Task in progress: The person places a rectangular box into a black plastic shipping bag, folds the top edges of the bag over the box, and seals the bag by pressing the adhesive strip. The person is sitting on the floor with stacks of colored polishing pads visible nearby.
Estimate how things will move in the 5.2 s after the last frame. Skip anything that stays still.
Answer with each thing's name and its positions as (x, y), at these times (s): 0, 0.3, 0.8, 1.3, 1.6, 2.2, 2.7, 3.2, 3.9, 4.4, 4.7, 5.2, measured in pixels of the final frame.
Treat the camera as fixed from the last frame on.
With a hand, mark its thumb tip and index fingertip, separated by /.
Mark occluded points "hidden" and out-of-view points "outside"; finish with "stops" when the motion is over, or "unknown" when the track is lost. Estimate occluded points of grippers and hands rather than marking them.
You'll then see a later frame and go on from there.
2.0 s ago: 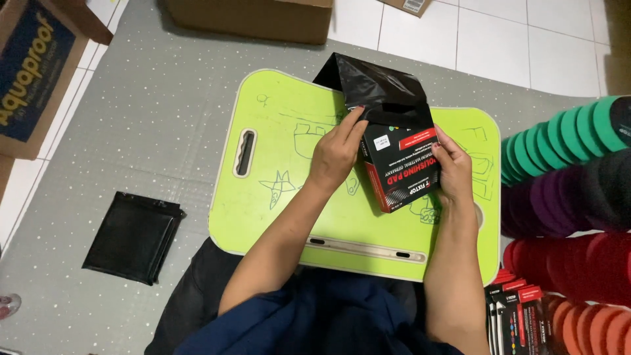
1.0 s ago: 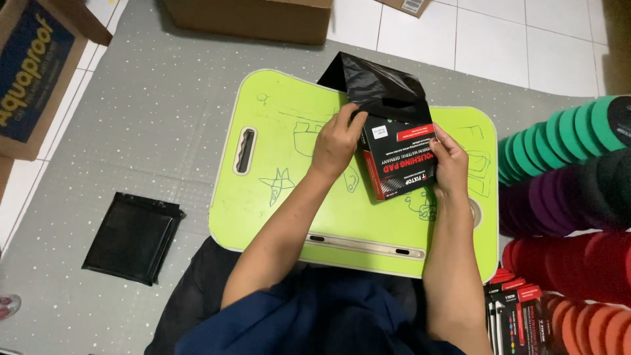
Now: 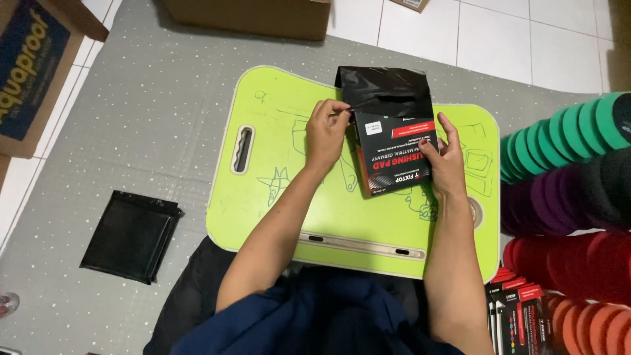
black and red polishing pad box: (396, 148) (399, 145) (401, 143) (396, 148) (392, 149) (390, 148) (391, 151) (386, 180) (369, 188) (370, 191) (369, 188) (355, 185)
black plastic shipping bag: (385, 91) (393, 86) (393, 89) (393, 90) (387, 92) (395, 91) (398, 94) (376, 121) (332, 120) (333, 121) (337, 120) (318, 116)
left hand: (345, 115)/(349, 109) (348, 116)/(350, 112) (353, 121)/(353, 117) (347, 104)/(340, 106) (362, 122)/(355, 116) (361, 125)/(353, 119) (366, 128)/(360, 111) (363, 175)/(347, 164) (333, 190)/(319, 180) (333, 191)/(319, 185) (326, 184)/(312, 163) (303, 173)/(300, 160)
right hand: (421, 141)/(441, 116) (427, 140)/(441, 117) (428, 138)/(441, 117) (424, 138)/(440, 115) (419, 140)/(436, 115) (424, 139)/(436, 121) (427, 139)/(439, 118) (417, 150)/(425, 137) (394, 161)/(401, 148) (395, 159)/(402, 141) (398, 157)/(406, 149) (373, 221)/(391, 138)

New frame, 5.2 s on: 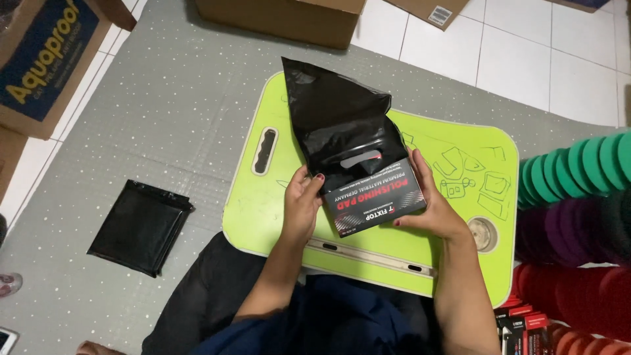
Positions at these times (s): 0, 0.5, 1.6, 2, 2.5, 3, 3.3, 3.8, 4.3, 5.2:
black plastic shipping bag: (341, 123) (341, 127) (352, 146) (350, 143) (361, 154) (369, 170) (365, 149) (457, 213) (398, 282) (420, 265)
left hand: (320, 179)/(318, 165) (331, 183)/(331, 168) (356, 226)/(360, 187) (326, 179)/(323, 160) (362, 217)/(358, 183) (342, 190)/(339, 173) (344, 185)/(338, 172) (255, 222)/(286, 164) (328, 267)/(344, 233) (352, 276)/(355, 263)
right hand: (389, 233)/(413, 152) (394, 212)/(402, 174) (406, 214)/(430, 157) (397, 210)/(418, 164) (412, 180)/(432, 168) (438, 179)/(451, 162) (483, 193)/(457, 173) (564, 263)/(541, 240) (479, 272)/(470, 245) (528, 261)/(510, 246)

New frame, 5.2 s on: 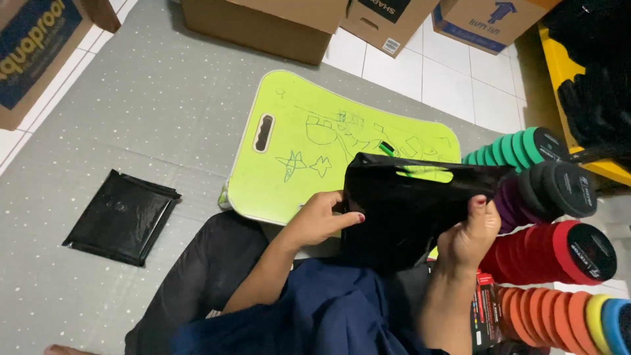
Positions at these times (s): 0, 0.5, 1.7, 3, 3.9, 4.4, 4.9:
black plastic shipping bag: (409, 205) (392, 184) (343, 145) stops
left hand: (360, 215)/(360, 207) (320, 184)/(338, 169) (323, 187)/(323, 178) (339, 185)/(342, 184) (348, 189)/(349, 185) stops
right hand: (483, 194)/(470, 188) (453, 186)/(440, 182) (389, 189)/(389, 179) (375, 182)/(363, 178) (361, 192)/(362, 188) stops

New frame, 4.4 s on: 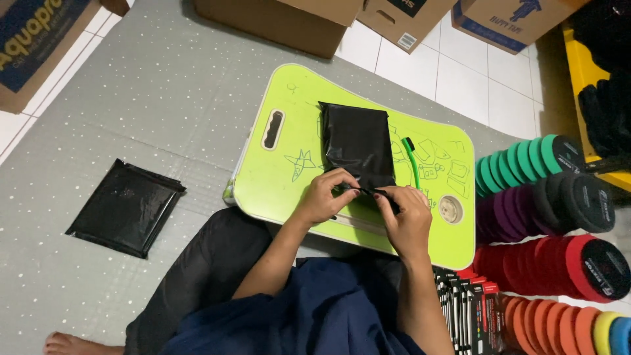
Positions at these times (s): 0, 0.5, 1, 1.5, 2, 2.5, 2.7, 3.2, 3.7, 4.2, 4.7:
right hand: (377, 195)/(379, 194) (374, 196)/(378, 196) (369, 198)/(371, 195) (372, 195)/(373, 194) (371, 201)/(378, 178) (370, 201)/(375, 179) (370, 201)/(374, 179) (368, 202)/(374, 180) (367, 203)/(373, 179) (365, 203)/(370, 179) (369, 208)/(372, 182)

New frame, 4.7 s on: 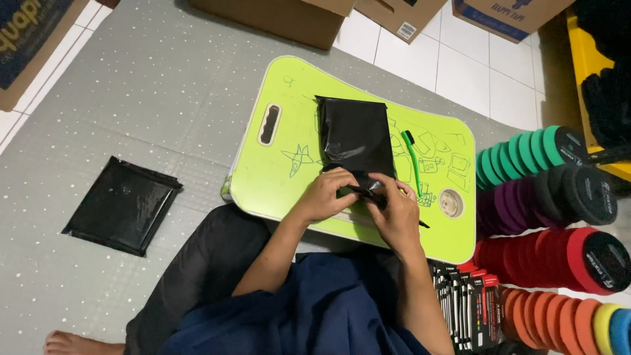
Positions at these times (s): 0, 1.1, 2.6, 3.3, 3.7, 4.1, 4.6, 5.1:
right hand: (368, 204)/(371, 177) (381, 212)/(374, 180) (395, 212)/(389, 188) (398, 211)/(397, 186) (401, 213)/(404, 189) (403, 212)/(412, 190) (403, 211)/(415, 189) (403, 210)/(419, 189)

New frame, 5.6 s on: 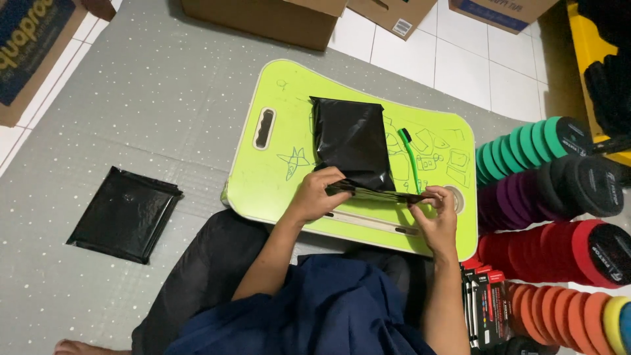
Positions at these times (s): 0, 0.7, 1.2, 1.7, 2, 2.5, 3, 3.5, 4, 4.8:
black plastic shipping bag: (353, 148) (352, 149) (357, 171) (375, 168) (396, 214) (373, 193) (364, 199) (365, 202) (361, 216) (361, 232)
left hand: (349, 193)/(349, 192) (344, 183)/(339, 193) (336, 190)/(349, 210) (331, 202)/(349, 175) (362, 175)/(375, 176) (339, 131)/(346, 149) (333, 177)/(327, 136) (339, 182)/(342, 169) (319, 234)/(337, 223) (305, 254)/(309, 222)
right hand: (412, 207)/(429, 188) (413, 202)/(417, 191) (399, 223)/(394, 213) (430, 200)/(424, 201) (414, 205)/(420, 187) (416, 161)/(423, 145) (390, 187)/(393, 167) (398, 222)/(396, 202) (403, 239)/(393, 226) (389, 228)/(382, 208)

